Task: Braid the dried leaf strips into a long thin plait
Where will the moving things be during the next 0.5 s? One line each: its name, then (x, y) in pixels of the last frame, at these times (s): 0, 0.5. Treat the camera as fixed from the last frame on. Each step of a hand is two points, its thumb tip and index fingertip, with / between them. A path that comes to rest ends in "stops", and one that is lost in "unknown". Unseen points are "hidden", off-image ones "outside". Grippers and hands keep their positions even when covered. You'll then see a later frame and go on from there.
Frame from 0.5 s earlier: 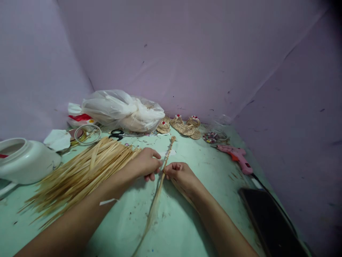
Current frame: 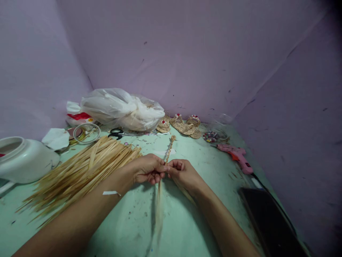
left hand: (170, 171)/(166, 173) (163, 176)/(165, 178)
right hand: (162, 168)/(167, 173) (172, 176)/(169, 178)

